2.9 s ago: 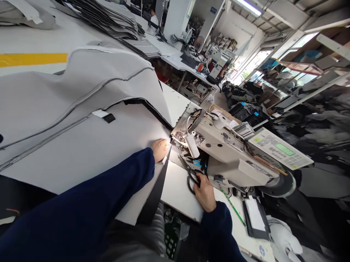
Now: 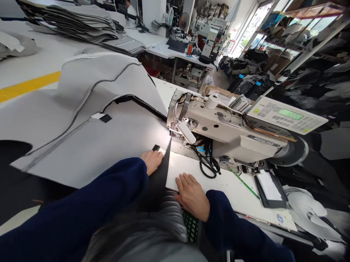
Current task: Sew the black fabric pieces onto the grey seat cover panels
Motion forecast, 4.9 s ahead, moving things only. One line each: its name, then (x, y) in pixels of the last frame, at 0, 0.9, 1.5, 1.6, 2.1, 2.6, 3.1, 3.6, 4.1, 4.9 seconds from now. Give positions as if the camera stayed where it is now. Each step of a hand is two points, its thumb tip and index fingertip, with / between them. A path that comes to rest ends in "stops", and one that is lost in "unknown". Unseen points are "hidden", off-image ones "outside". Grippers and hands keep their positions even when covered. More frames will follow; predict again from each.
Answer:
grey seat cover with black trim: (98, 127) (103, 123) (108, 116) (110, 114) (117, 108) (116, 109) (117, 105) (117, 104) (119, 105) (121, 101)
left hand: (153, 158)/(158, 158) (161, 161)/(163, 154) (164, 152)/(164, 149) (164, 150)/(164, 149) (168, 139)/(167, 140) (161, 153)/(166, 144) (165, 144)/(168, 144) (146, 163)/(160, 157) (150, 163)/(163, 161) (152, 155)/(163, 157)
right hand: (173, 193)/(175, 176) (152, 186)/(151, 183) (155, 173)/(155, 171) (156, 171)/(156, 168) (162, 159)/(161, 155) (149, 177)/(152, 172) (150, 167)/(153, 161) (144, 193)/(149, 172) (135, 183)/(142, 167) (137, 172)/(145, 158)

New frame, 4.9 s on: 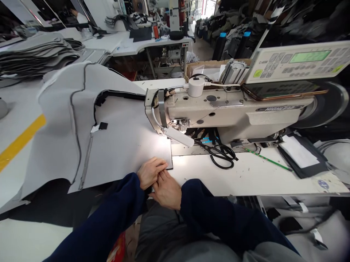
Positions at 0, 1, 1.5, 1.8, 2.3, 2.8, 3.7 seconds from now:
grey seat cover with black trim: (98, 130) (103, 116) (102, 111) (101, 112) (99, 121) (68, 180) (68, 201)
left hand: (157, 169)/(169, 166) (158, 148)/(167, 144) (158, 139)/(163, 140) (162, 140)/(170, 138) (122, 146)/(130, 139) (80, 218)/(98, 198) (39, 148)/(48, 146)
right hand: (148, 194)/(151, 176) (148, 162)/(152, 151) (150, 155)/(152, 147) (158, 163)/(155, 159) (168, 169)/(163, 165) (188, 168)/(183, 160) (224, 160)/(222, 151)

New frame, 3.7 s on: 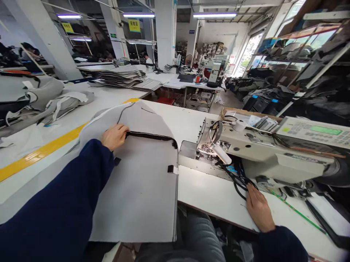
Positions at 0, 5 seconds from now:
grey seat cover with black trim: (120, 175) (124, 156)
left hand: (126, 131)/(127, 132) (166, 167)/(168, 154)
right hand: (246, 194)/(244, 185) (169, 186)/(163, 178)

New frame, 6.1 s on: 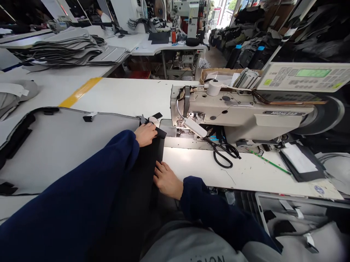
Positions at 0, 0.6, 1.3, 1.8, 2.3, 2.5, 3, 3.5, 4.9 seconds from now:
grey seat cover with black trim: (74, 153) (82, 151) (85, 152) (94, 153) (98, 154) (98, 150) (97, 160) (98, 158) (102, 160)
left hand: (154, 136)/(154, 137) (158, 136)/(160, 135) (164, 132)/(161, 134) (173, 133)/(170, 134) (177, 133)/(177, 132) (181, 140)/(178, 131) (181, 154)/(177, 142) (178, 150)/(176, 141) (181, 149)/(183, 151)
right hand: (154, 180)/(151, 175) (162, 183)/(156, 167) (161, 187)/(158, 185) (171, 189)/(170, 190) (179, 186)/(175, 189) (183, 182)/(174, 175) (174, 188)/(174, 188) (180, 179)/(177, 178) (181, 183)/(177, 183)

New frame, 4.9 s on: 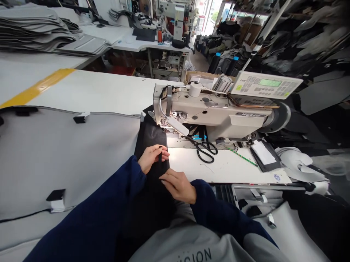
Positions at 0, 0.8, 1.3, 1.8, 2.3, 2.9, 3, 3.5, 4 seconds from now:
grey seat cover with black trim: (71, 164) (71, 164) (71, 164) (71, 164) (71, 164) (72, 160) (72, 160) (73, 158) (75, 157)
small black fabric loop: (160, 156) (166, 156) (167, 156) (167, 154) (163, 154) hidden hidden hidden hidden
left hand: (165, 147)/(167, 149) (170, 155)/(170, 157) (171, 154)/(170, 158) (167, 156)/(168, 161) (160, 154)/(160, 156) (160, 136)/(160, 138) (160, 133)/(161, 135) (161, 131)/(162, 129) (169, 149)/(163, 141)
right hand: (164, 181)/(160, 181) (166, 165)/(171, 172) (167, 164)/(171, 171) (170, 159)/(169, 158) (173, 169)/(169, 163) (161, 177)/(157, 174) (161, 177)/(158, 174) (170, 179)/(164, 176) (164, 187)/(164, 187)

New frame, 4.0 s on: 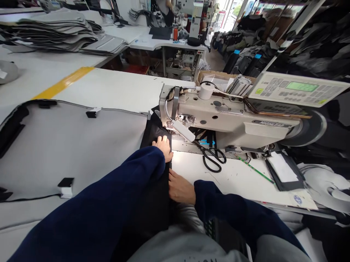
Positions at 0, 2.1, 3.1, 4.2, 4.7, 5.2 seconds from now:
grey seat cover with black trim: (82, 153) (99, 128) (108, 116) (114, 105) (111, 108) (111, 108)
long black elastic strap: (211, 141) (211, 141) (211, 141) (211, 141) (203, 146) (191, 161)
right hand: (165, 192)/(165, 191) (160, 166)/(159, 165) (159, 178)/(158, 165) (165, 153)/(165, 151) (201, 141)/(202, 141) (174, 182)/(173, 181)

